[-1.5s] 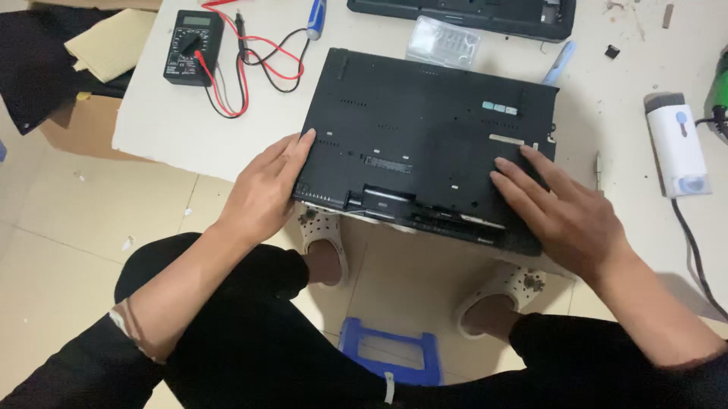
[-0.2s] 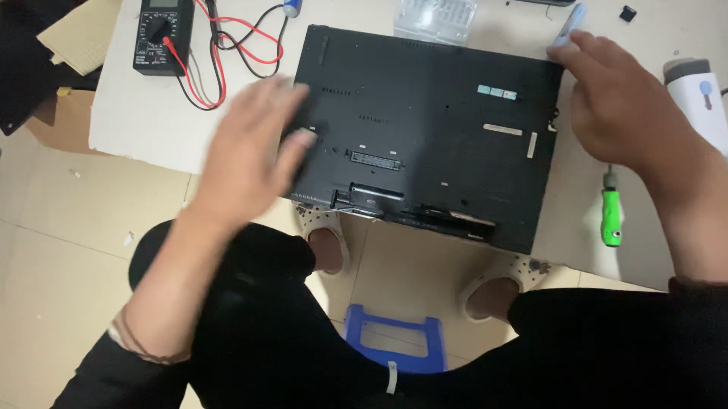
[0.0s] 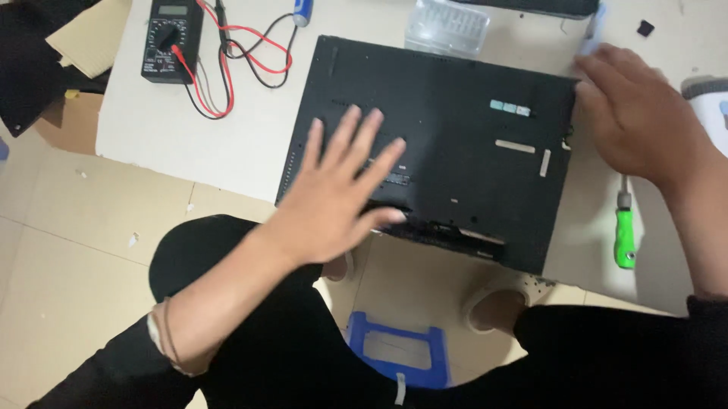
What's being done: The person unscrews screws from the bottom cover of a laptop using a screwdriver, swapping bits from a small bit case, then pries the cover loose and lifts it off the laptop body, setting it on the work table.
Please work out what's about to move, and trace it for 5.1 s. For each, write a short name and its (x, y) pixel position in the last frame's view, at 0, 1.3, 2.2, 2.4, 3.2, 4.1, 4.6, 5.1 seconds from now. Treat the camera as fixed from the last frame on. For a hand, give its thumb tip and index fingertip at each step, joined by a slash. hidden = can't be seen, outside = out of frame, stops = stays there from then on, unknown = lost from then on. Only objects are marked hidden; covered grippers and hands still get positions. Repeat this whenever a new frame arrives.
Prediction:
black laptop with bottom cover: (430, 150) (429, 149) (489, 153) (489, 153) (489, 153) (489, 153) (487, 149) (472, 140)
blue-handled screwdriver: (303, 11) (303, 11) (303, 11) (301, 2) hidden (654, 152) (589, 237) (541, 237)
light blue pen-shaped tool: (593, 34) (623, 35) (623, 35) (623, 35) (623, 35) (623, 35) hidden hidden
green-handled screwdriver: (624, 227) (624, 227) (624, 227) (624, 227) (653, 227) hidden hidden hidden
left hand: (403, 214)/(404, 141) (309, 129)/(284, 148) (293, 24)/(275, 26) (303, 9)/(268, 6) (272, 10)/(261, 12) (381, 124)/(382, 95) (357, 212)/(329, 195) (363, 198)/(348, 159)
right hand: (583, 89)/(581, 56) (533, 162)/(579, 117) (665, 187)/(680, 185) (635, 220)/(654, 217) (642, 169)/(700, 131) (608, 119)/(630, 105) (578, 272)/(578, 207) (552, 274)/(526, 215)

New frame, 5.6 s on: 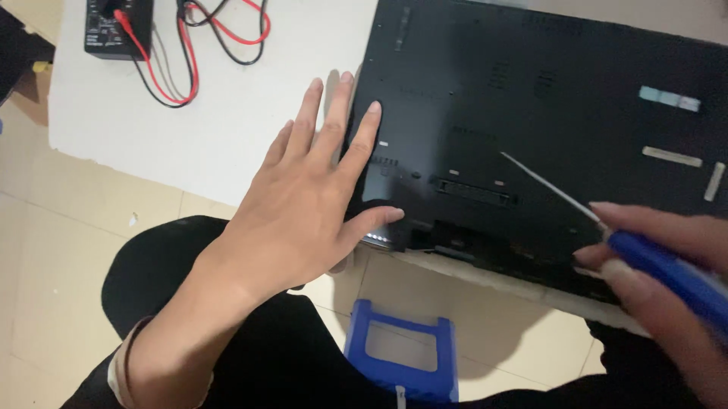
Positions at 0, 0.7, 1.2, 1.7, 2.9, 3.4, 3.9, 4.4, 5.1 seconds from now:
blue-handled screwdriver: (626, 242) outside outside outside outside outside outside outside outside
left hand: (397, 214)/(377, 109) (443, 252)/(497, 193) (457, 232)/(489, 198) (508, 252)/(538, 212) (584, 296)/(633, 242) (581, 295)/(633, 242) (591, 298)/(635, 243) (590, 298)/(640, 246) (600, 304)/(651, 255)
right hand: (616, 269)/(602, 204) outside unknown

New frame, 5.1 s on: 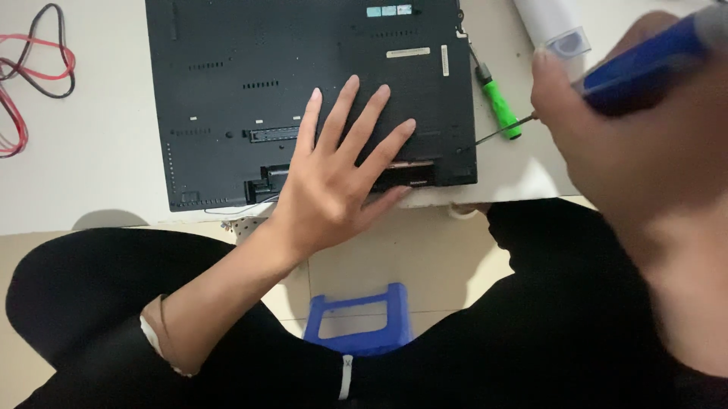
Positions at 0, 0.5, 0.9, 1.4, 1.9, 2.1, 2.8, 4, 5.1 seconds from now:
blue-handled screwdriver: (603, 86) (563, 112) (566, 86) (570, 65) (573, 64) (574, 63) hidden (577, 79) (562, 84)
left hand: (413, 184)/(411, 126) (411, 179)/(403, 127) (604, 62)/outside (662, 96)/(611, 35) unknown
right hand: (543, 50)/(611, 99) (488, 94)/(539, 123) (522, 79)/(559, 98) (547, 96)/(555, 100) (520, 106)/(524, 87) (530, 104)/(578, 105) (608, 113)/(632, 122) (593, 109)/(624, 134) (585, 101)/(582, 70)

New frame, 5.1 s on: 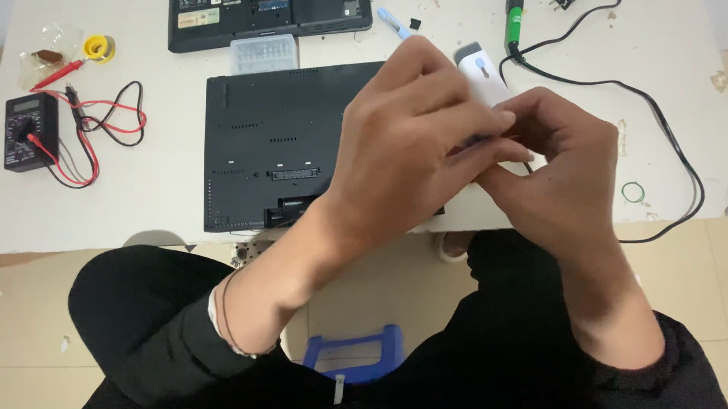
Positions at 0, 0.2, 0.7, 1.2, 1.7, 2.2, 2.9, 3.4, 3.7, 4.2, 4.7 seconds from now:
blue-handled screwdriver: (469, 143) (464, 133) (475, 134) (474, 130) (466, 127) (464, 124) (493, 110) (524, 110) (518, 107) (531, 92) (507, 90)
tiny black screw: hidden hidden hidden hidden hidden hidden hidden hidden (434, 159) (423, 155) (307, 130)
left hand: (527, 139)/(502, 117) (504, 139)/(503, 122) (535, 144)/(496, 125) (533, 145)/(474, 119) (519, 134)/(490, 125) (514, 128)/(494, 123) (494, 133)/(448, 85) (438, 198)/(428, 158) (439, 179)/(431, 155) (417, 159)/(418, 160) (316, 133)/(308, 132)
right hand: (494, 155)/(487, 136) (474, 149)/(467, 139) (492, 155)/(488, 158) (489, 149)/(480, 136) (458, 156)/(456, 138) (458, 153)/(454, 141) (472, 136)/(449, 117) (541, 66)/(514, 76) (535, 65)/(511, 70) (563, 42)/(541, 64) (477, 95)/(496, 113)

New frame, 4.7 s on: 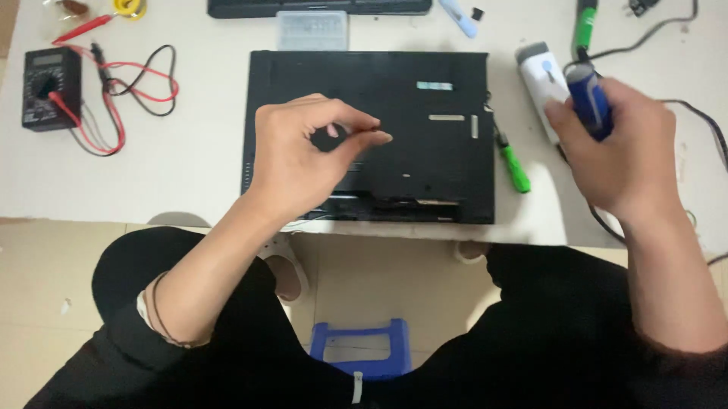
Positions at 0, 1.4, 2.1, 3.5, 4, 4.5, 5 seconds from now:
blue-handled screwdriver: (589, 105) outside outside (340, 135) (359, 129) (381, 135) (365, 144)
clear plastic bit case: (313, 31) (305, 24) (264, 4) (182, 155) stops
tiny black screw: (379, 128) hidden hidden (285, 149) (305, 151) hidden hidden
left hand: (387, 133)/(381, 131) (198, 65)/(210, 83) (113, 83)/(132, 94) (280, 152)/(279, 159) (295, 155)/(284, 131) (275, 166)/(265, 125) (187, 144)/(123, 106)
right hand: (553, 105)/(571, 128) (281, 39)/(354, 10) (248, 21)/outside (298, 147)/(329, 142) (324, 135)/(345, 134) (362, 99)/(372, 121) (323, 150)/(344, 135)

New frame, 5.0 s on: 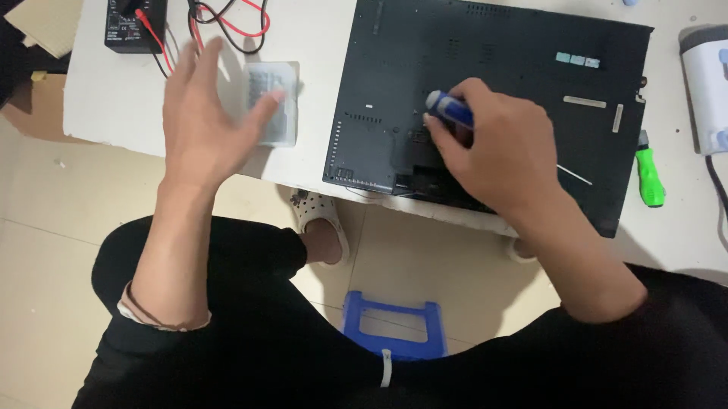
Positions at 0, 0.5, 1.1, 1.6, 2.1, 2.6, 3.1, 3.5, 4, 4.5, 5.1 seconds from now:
blue-handled screwdriver: (478, 123) (443, 119) (443, 116) (463, 93) (524, 105) (558, 104) (540, 97) (553, 78) (572, 81) (428, 214) (467, 269)
clear plastic bit case: (271, 103) (274, 100) (280, 97) (383, 67) (444, 82) (469, 88) (468, 77) (461, 67) (474, 77) (483, 87) (398, 85)
left hand: (279, 94)/(218, 40) (294, 117)/(250, 66) (297, 122)/(269, 80) (378, 102)/(365, 17) (462, 126)/(456, 76) (510, 135)/(486, 50) (508, 118)/(495, 29) (496, 100)/(473, 30) (416, 30)/(499, 58) (343, 22)/(524, 28) (233, 44)/(448, 8)
right hand: (426, 123)/(453, 108) (411, 118)/(439, 123) (417, 122)/(449, 122) (433, 88)/(460, 114) (454, 94)/(467, 141) (486, 95)/(491, 132) (504, 78)/(501, 108) (495, 56)/(504, 118) (508, 52)/(518, 127) (381, 210)/(413, 104) (409, 225)/(410, 189)

